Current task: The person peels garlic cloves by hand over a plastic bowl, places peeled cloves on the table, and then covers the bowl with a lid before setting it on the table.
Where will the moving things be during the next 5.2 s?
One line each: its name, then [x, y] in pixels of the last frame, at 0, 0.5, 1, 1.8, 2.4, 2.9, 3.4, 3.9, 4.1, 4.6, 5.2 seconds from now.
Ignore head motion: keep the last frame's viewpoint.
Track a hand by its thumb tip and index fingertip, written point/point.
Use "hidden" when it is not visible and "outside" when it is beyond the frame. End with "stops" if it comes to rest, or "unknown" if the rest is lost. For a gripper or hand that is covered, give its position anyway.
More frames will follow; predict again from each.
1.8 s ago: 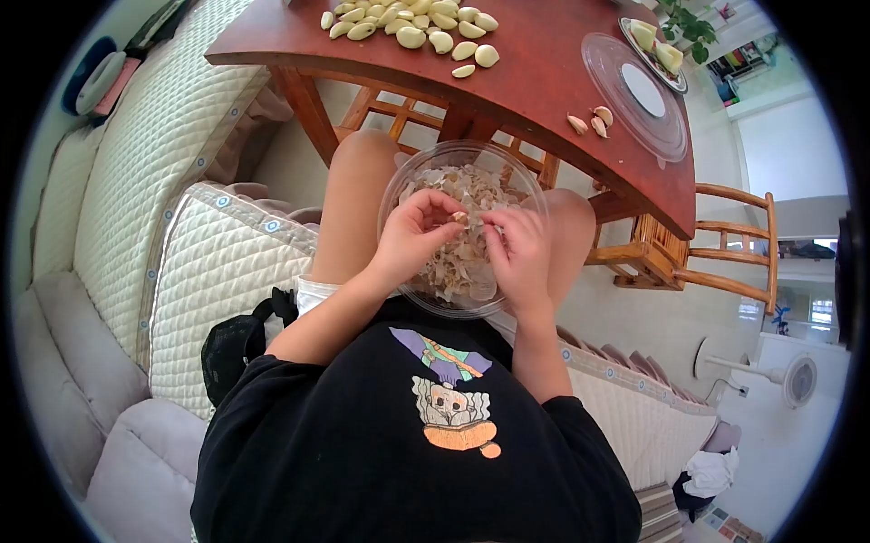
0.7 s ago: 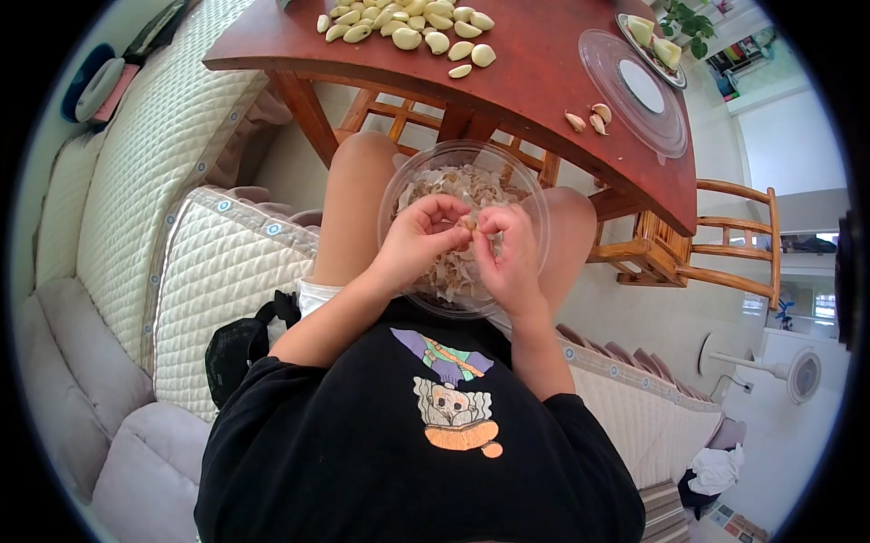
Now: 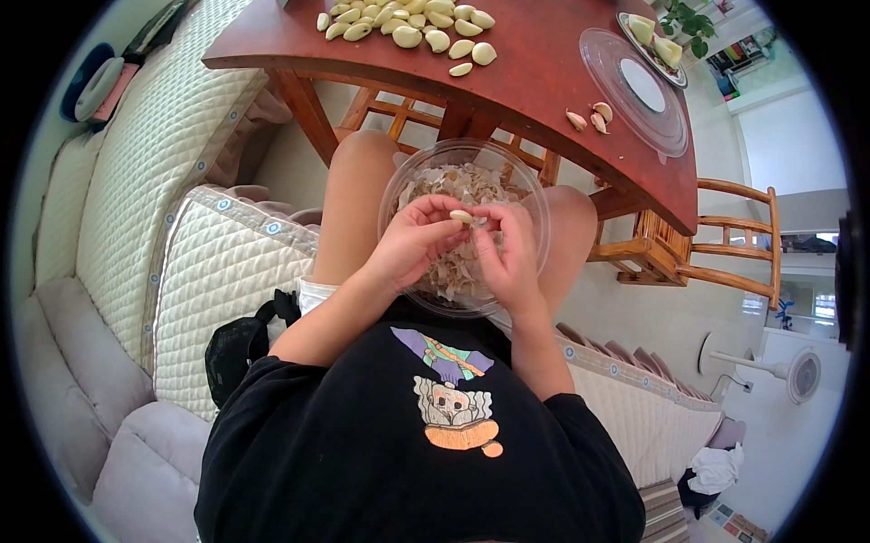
small pale garlic clove: [461, 216] [467, 223] [463, 217] [458, 210] [470, 219] [469, 223] [471, 228] [473, 232] [473, 239] [461, 221] [466, 223]
left hand: [455, 219]/[457, 206] [460, 227]/[460, 216] [451, 215]/[459, 217] [445, 207]/[452, 213] [456, 218]/[466, 214] [460, 218]/[469, 223] [457, 216]/[463, 227] [463, 226]/[479, 225] [465, 232]/[478, 229] [453, 220]/[463, 215] [459, 223]/[461, 215]
right hand: [477, 233]/[481, 217] [479, 232]/[485, 228] [489, 222]/[492, 219] [483, 230]/[488, 221] [486, 230]/[489, 221] [475, 239]/[483, 227] [473, 239]/[477, 238] [488, 230]/[501, 231] [493, 227]/[507, 226] [484, 231]/[492, 220] [482, 232]/[488, 227]

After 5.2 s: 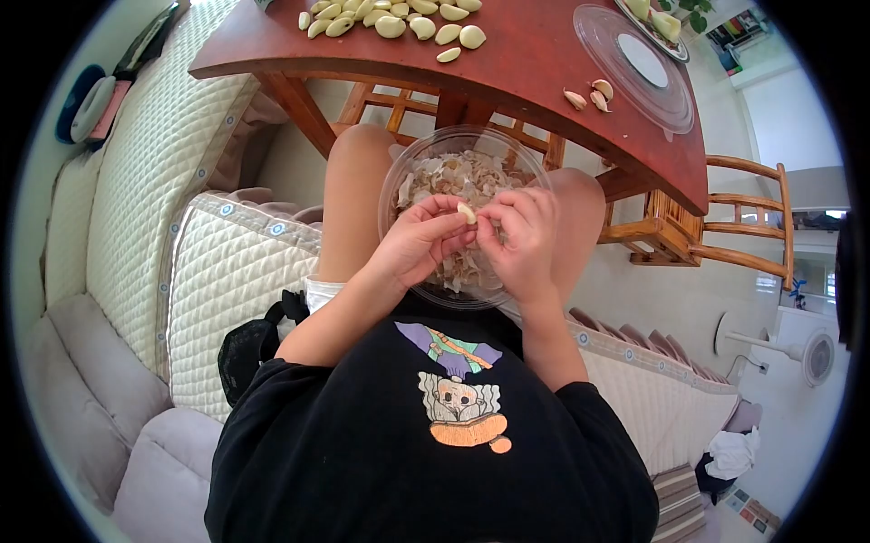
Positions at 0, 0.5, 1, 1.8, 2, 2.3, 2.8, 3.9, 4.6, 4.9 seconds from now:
right hand: [483, 222]/[489, 216] [492, 213]/[501, 209] [498, 211]/[502, 209] [480, 228]/[489, 219] [478, 228]/[487, 219] [476, 228]/[481, 222] [482, 223]/[488, 210] [484, 220]/[486, 212] [483, 225]/[489, 222] [482, 228]/[489, 225]

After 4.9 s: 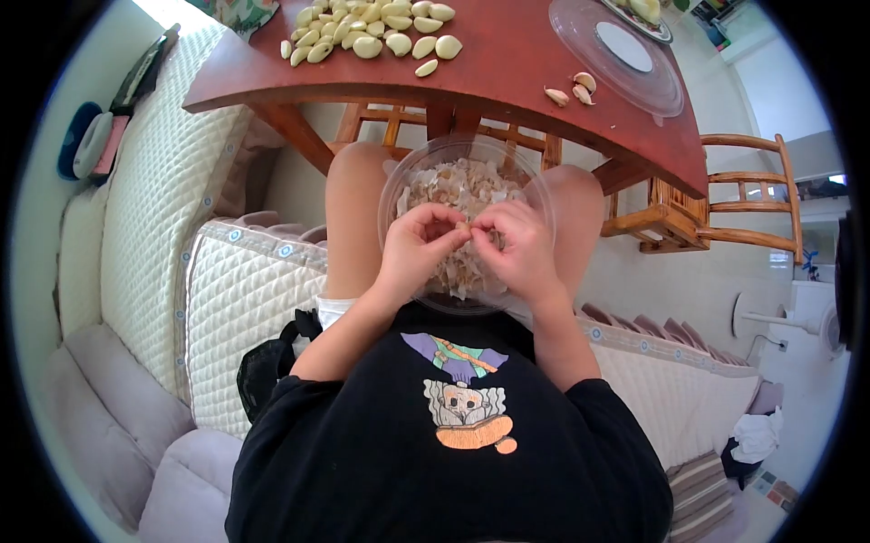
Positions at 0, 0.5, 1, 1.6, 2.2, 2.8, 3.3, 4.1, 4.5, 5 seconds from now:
left hand: [463, 234]/[460, 219] [464, 233]/[462, 221] [467, 233]/[463, 221] [466, 234]/[461, 218] [463, 240]/[463, 227] [464, 241]/[470, 226] [463, 234]/[463, 219] [466, 230]/[464, 213] [469, 241]/[469, 221] [465, 244]/[479, 217]
right hand: [477, 235]/[484, 231] [478, 235]/[486, 229] [481, 235]/[486, 231] [481, 235]/[490, 233] [492, 225]/[500, 224] [486, 225]/[486, 235] [487, 225]/[487, 226] [485, 221]/[486, 219] [481, 229]/[484, 226] [500, 215]/[501, 215]

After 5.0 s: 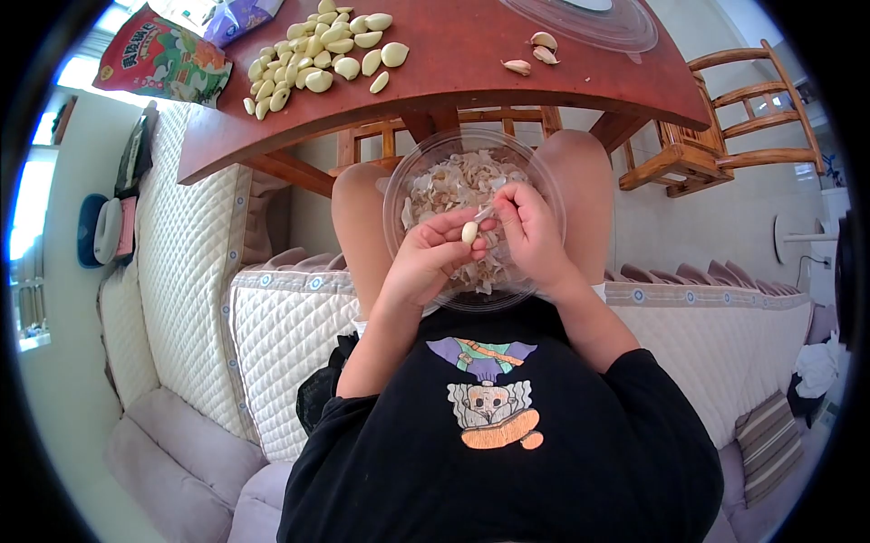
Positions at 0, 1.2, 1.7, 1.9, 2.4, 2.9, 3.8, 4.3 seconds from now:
small pale garlic clove: [469, 232] [460, 223] [470, 229] [471, 229] [473, 231] [458, 217] [455, 103] [451, 32]
left hand: [469, 242]/[478, 211] [456, 233]/[459, 208] [471, 241]/[465, 214] [472, 243]/[467, 221] [471, 239]/[468, 228] [444, 219]/[452, 210] [368, 15]/[363, 10] [398, 35]/[392, 29]
right hand: [498, 203]/[499, 203] [489, 225]/[490, 216] [481, 236]/[484, 215] [482, 235]/[485, 214] [483, 234]/[487, 219] [503, 204]/[508, 193] [489, 184]/[485, 172] [523, 152]/[513, 132]

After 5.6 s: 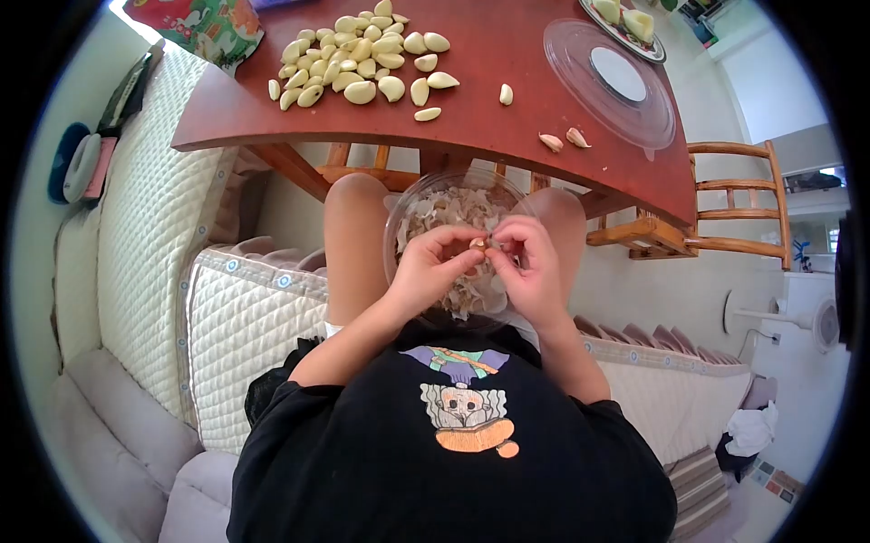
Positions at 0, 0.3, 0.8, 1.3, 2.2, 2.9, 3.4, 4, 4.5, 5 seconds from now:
pink-skinned garlic clove: [480, 244] [473, 254] [467, 259] [459, 237] [463, 241] [451, 231] [453, 233] [466, 255] [466, 270] [459, 262]
left hand: [478, 255]/[483, 236] [474, 261]/[475, 250] [469, 263]/[467, 262] [452, 232]/[459, 234] [469, 253]/[468, 235] [449, 230]/[453, 219] [460, 242]/[462, 223] [470, 264]/[476, 265] [466, 277]/[469, 282] [459, 271]/[464, 276]
right hand: [492, 251]/[498, 242] [483, 258]/[489, 248] [476, 261]/[480, 252] [479, 252]/[486, 248] [477, 245]/[476, 242] [486, 241]/[487, 238] [492, 238]/[497, 234] [475, 260]/[471, 249] [471, 273]/[471, 260] [466, 271]/[463, 256]

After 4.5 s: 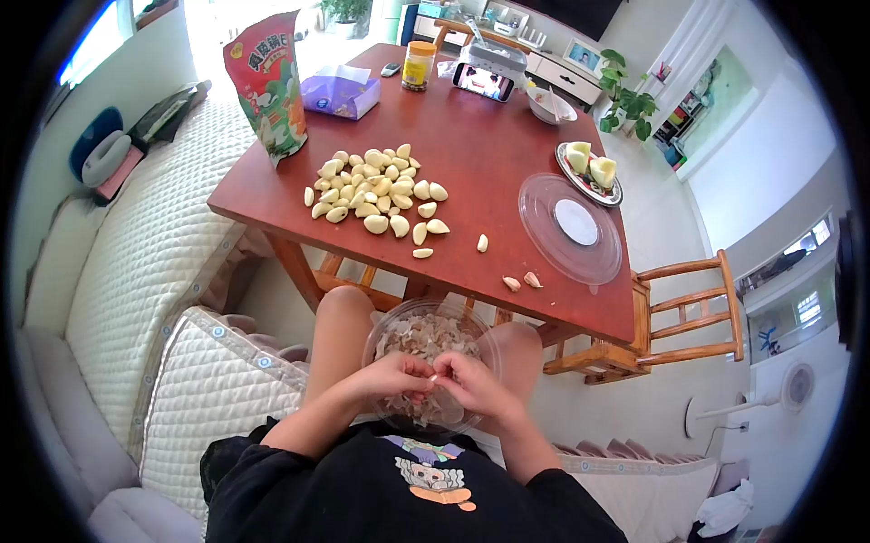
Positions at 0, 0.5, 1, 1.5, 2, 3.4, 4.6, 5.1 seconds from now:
pink-skinned garlic clove: [434, 379] [429, 372] [427, 373] [431, 359] [420, 348] [431, 365] [436, 368] [436, 370]
left hand: [434, 384]/[436, 388] [428, 378]/[432, 383] [430, 378]/[431, 380] [427, 359]/[437, 359] [419, 353]/[426, 343] [426, 357]/[436, 355] [431, 367]/[435, 379] [428, 367]/[436, 378]
right hand: [438, 381]/[440, 370] [435, 378]/[434, 366] [436, 377]/[439, 370] [443, 374]/[444, 369] [452, 367]/[448, 361] [442, 368]/[445, 360] [441, 372]/[444, 357] [439, 374]/[445, 364]

